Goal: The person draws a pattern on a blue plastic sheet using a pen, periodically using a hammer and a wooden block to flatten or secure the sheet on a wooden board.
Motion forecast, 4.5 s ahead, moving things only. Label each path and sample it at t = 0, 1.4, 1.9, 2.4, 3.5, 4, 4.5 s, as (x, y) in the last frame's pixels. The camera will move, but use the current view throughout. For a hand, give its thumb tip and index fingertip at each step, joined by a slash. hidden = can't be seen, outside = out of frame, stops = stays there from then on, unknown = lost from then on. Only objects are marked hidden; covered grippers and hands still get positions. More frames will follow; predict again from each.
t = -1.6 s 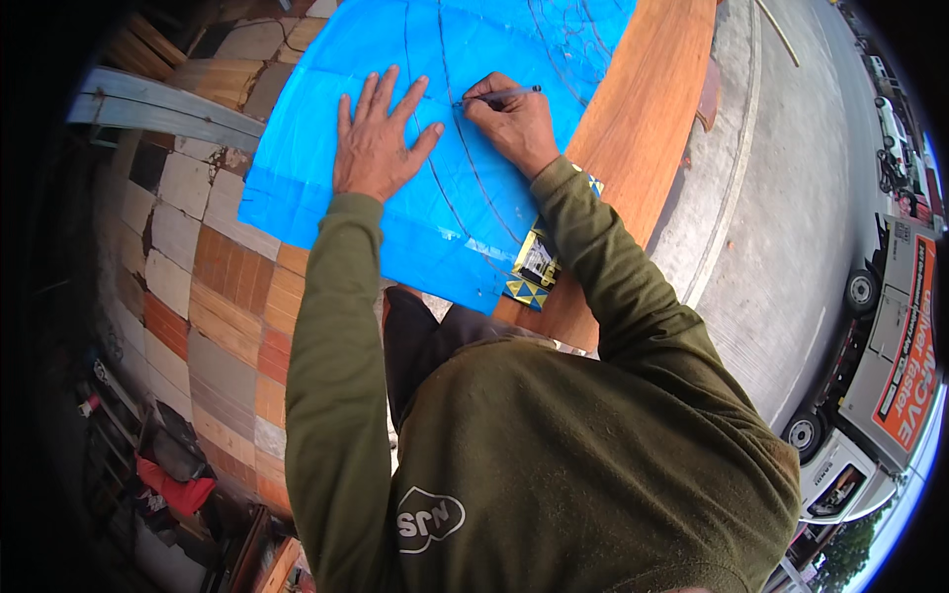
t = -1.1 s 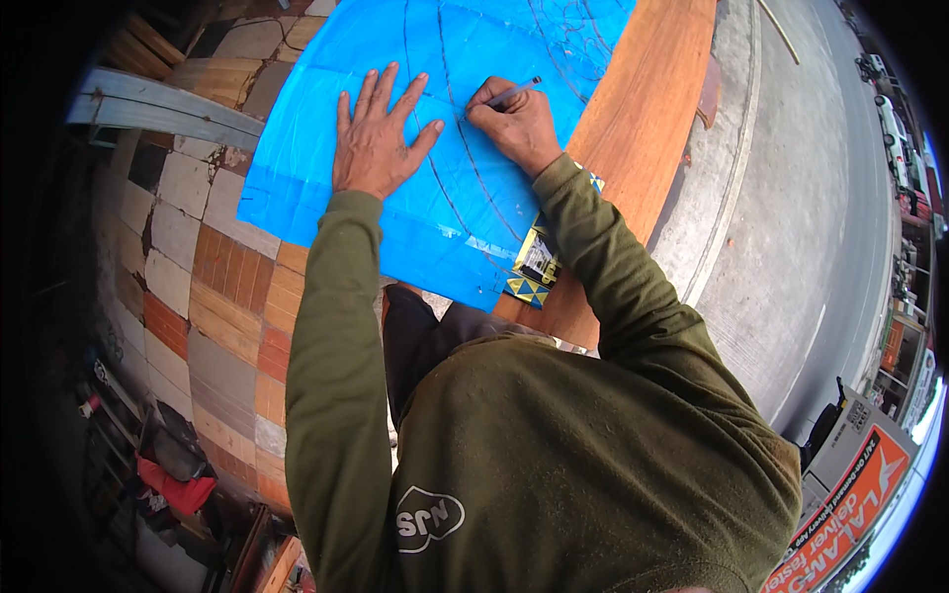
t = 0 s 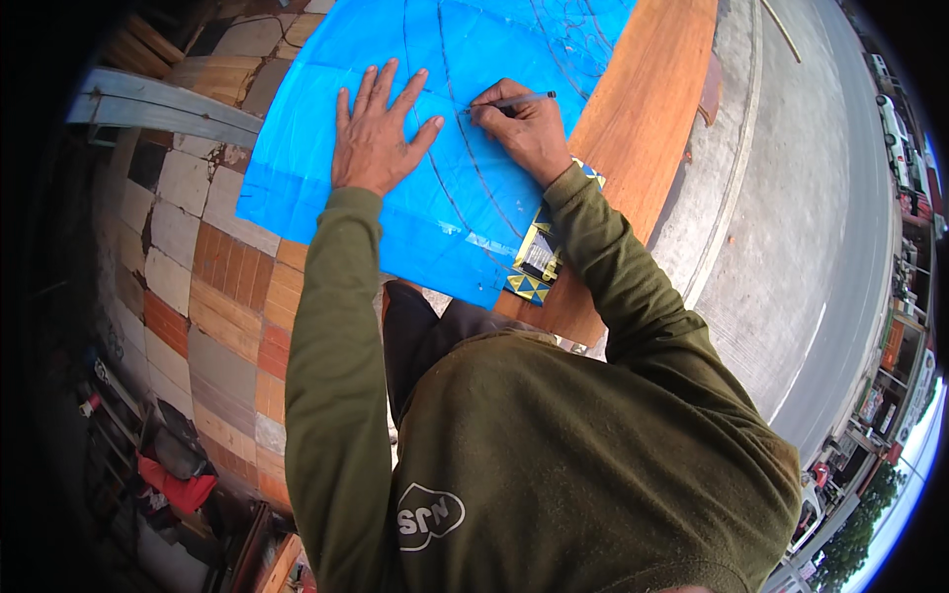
gray ballpoint pen: (513, 101) (515, 125) (534, 135) (523, 149) (536, 173) (542, 186) (543, 190)
right hand: (478, 112)/(475, 109) (483, 135)/(480, 131) (494, 146)/(491, 144) (492, 163)/(490, 162) (506, 188)/(501, 187) (514, 202)/(512, 201) (513, 210)/(512, 209)

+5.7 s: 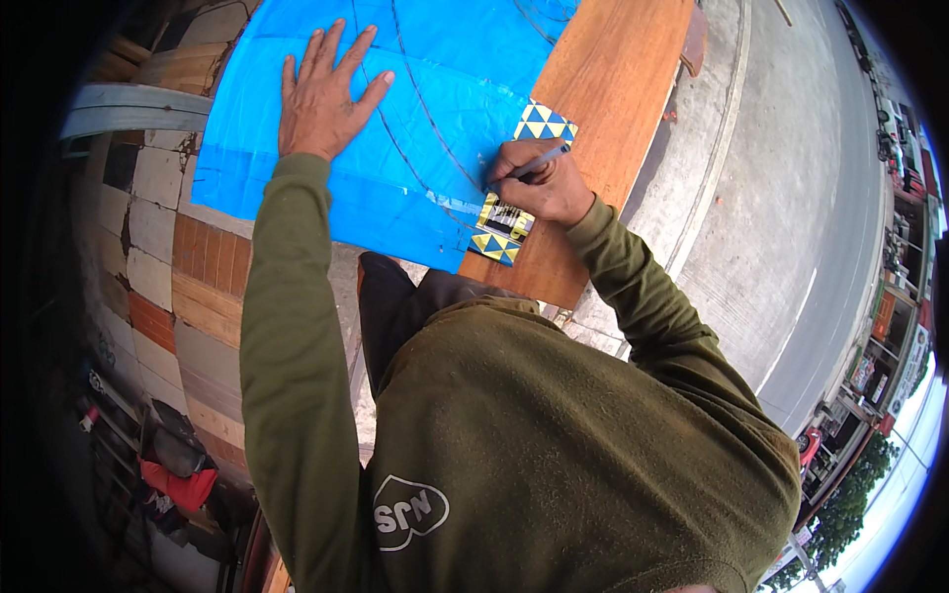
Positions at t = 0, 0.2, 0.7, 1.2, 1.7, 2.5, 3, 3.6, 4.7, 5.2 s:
gray ballpoint pen: (531, 166) (530, 166) (581, 246) (551, 226) (531, 233) (631, 245) (570, 167) (424, 185) (497, 33) (424, 23)
carbon paper with blue and yellow triangles: (507, 215) (507, 215) (507, 215) (532, 178) (503, 149) (490, 222) stops
right hand: (503, 189)/(497, 188) (500, 188)/(502, 189) (554, 237)/(552, 229) (525, 221)/(525, 216) (531, 224)/(508, 190) (622, 232)/(625, 198) (538, 164)/(532, 147) (399, 182)/(398, 166) (463, 35)/(462, 39) (387, 40)/(387, 40)

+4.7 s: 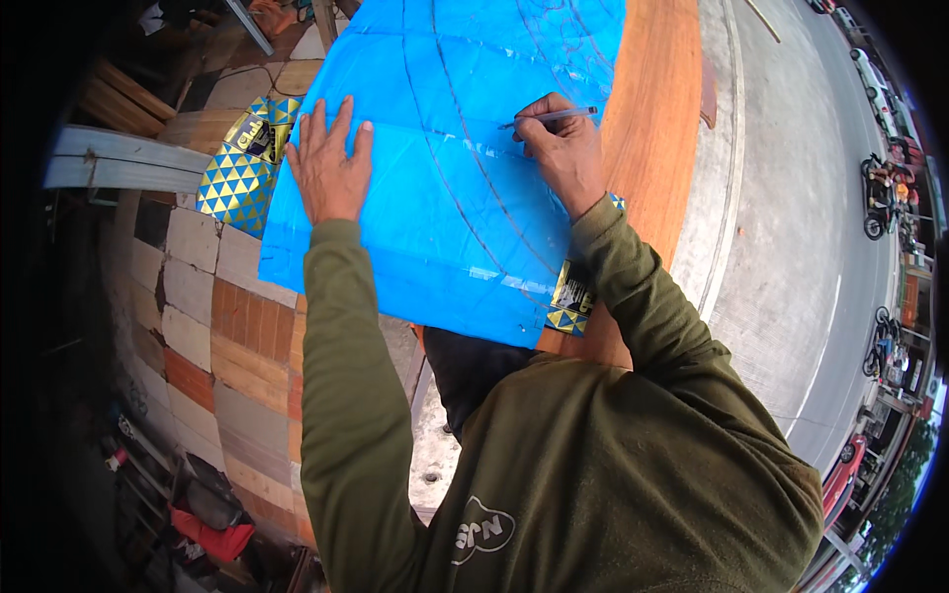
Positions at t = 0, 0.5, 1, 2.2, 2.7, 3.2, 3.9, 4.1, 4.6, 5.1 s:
gray ballpoint pen: (549, 117) (482, 110) (471, 111) (479, 120) (479, 128) (486, 142) (508, 153) (500, 167) (504, 175) (510, 191)
right hand: (519, 121)/(517, 124) (450, 127)/(448, 126) (440, 126)/(440, 124) (448, 136)/(444, 134) (448, 145)/(449, 150) (457, 158)/(454, 156) (469, 169)/(467, 170) (470, 180)/(467, 179) (474, 192)/(474, 193) (480, 202)/(478, 200)

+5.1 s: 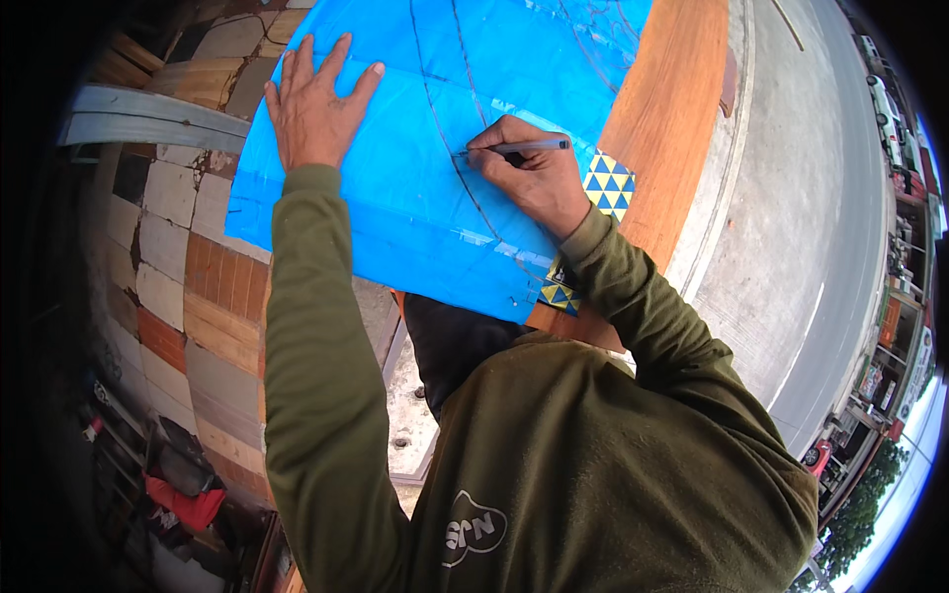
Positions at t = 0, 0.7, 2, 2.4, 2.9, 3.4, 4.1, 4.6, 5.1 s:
gray ballpoint pen: (513, 148) (534, 140) (541, 158) (512, 142) (527, 170) (544, 207) (561, 227) (552, 212) (539, 198)
left hand: (381, 72)/(347, 36) (377, 76)/(343, 43) (378, 70)/(342, 37) (380, 70)/(345, 37) (380, 69)/(347, 34) (377, 71)/(344, 33) (378, 71)/(344, 31) (372, 64)/(340, 28) (352, 81)/(331, 53)
right hand: (478, 157)/(476, 155) (503, 145)/(497, 139) (512, 166)/(504, 160) (482, 159)/(479, 161) (495, 187)/(494, 187) (516, 225)/(514, 226) (536, 245)/(527, 242) (529, 231)/(523, 231) (516, 211)/(515, 220)

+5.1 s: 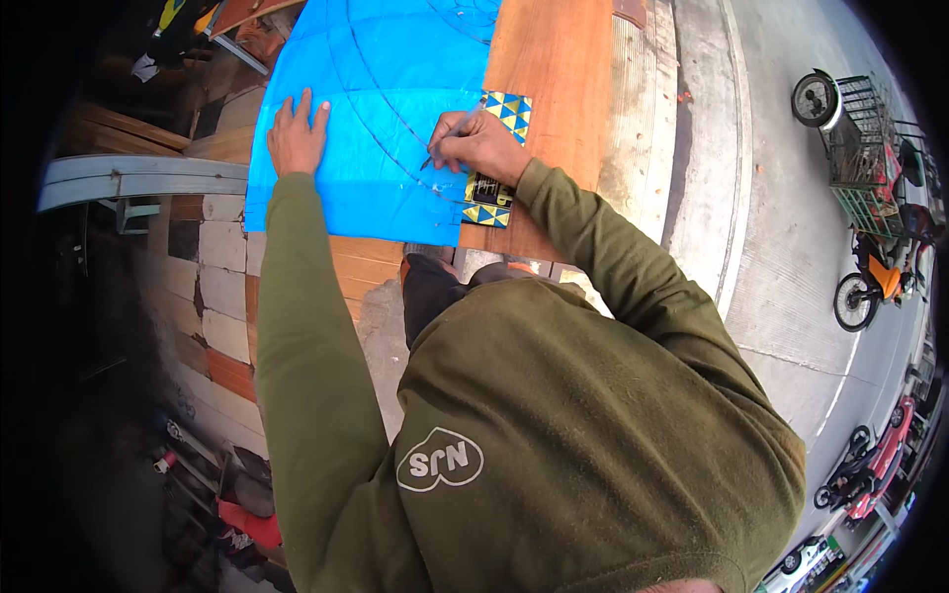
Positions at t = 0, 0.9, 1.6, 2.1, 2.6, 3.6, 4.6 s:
gray ballpoint pen: (452, 136) (522, 109) (490, 137) (484, 126) (483, 133) (490, 116) (558, 139)
left hand: (325, 105)/(309, 90) (396, 170)/(379, 145) (372, 208)/(319, 223) (366, 212)/(344, 211) (364, 212)/(329, 223) (418, 230)/(377, 205) (442, 219)/(431, 203)
right hand: (436, 151)/(439, 158) (498, 120)/(492, 121) (473, 149)/(469, 147) (465, 141)/(461, 138) (466, 147)/(463, 147) (473, 124)/(467, 123) (539, 145)/(533, 143)

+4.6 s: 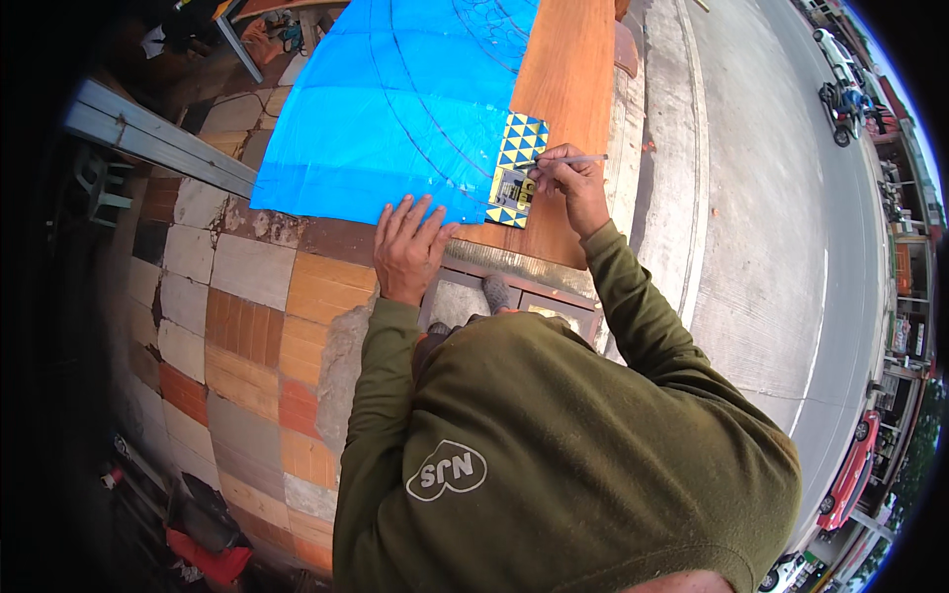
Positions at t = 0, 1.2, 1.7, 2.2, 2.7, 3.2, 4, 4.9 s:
gray ballpoint pen: (560, 160) (487, 170) (489, 172) (492, 172) (493, 173) (495, 174) (497, 174) (514, 152)
right hand: (545, 165)/(539, 163) (477, 185)/(475, 189) (478, 187)/(477, 191) (477, 189)/(476, 192) (481, 191)/(482, 195) (482, 195)/(484, 198) (484, 194)/(491, 198) (496, 164)/(490, 161)

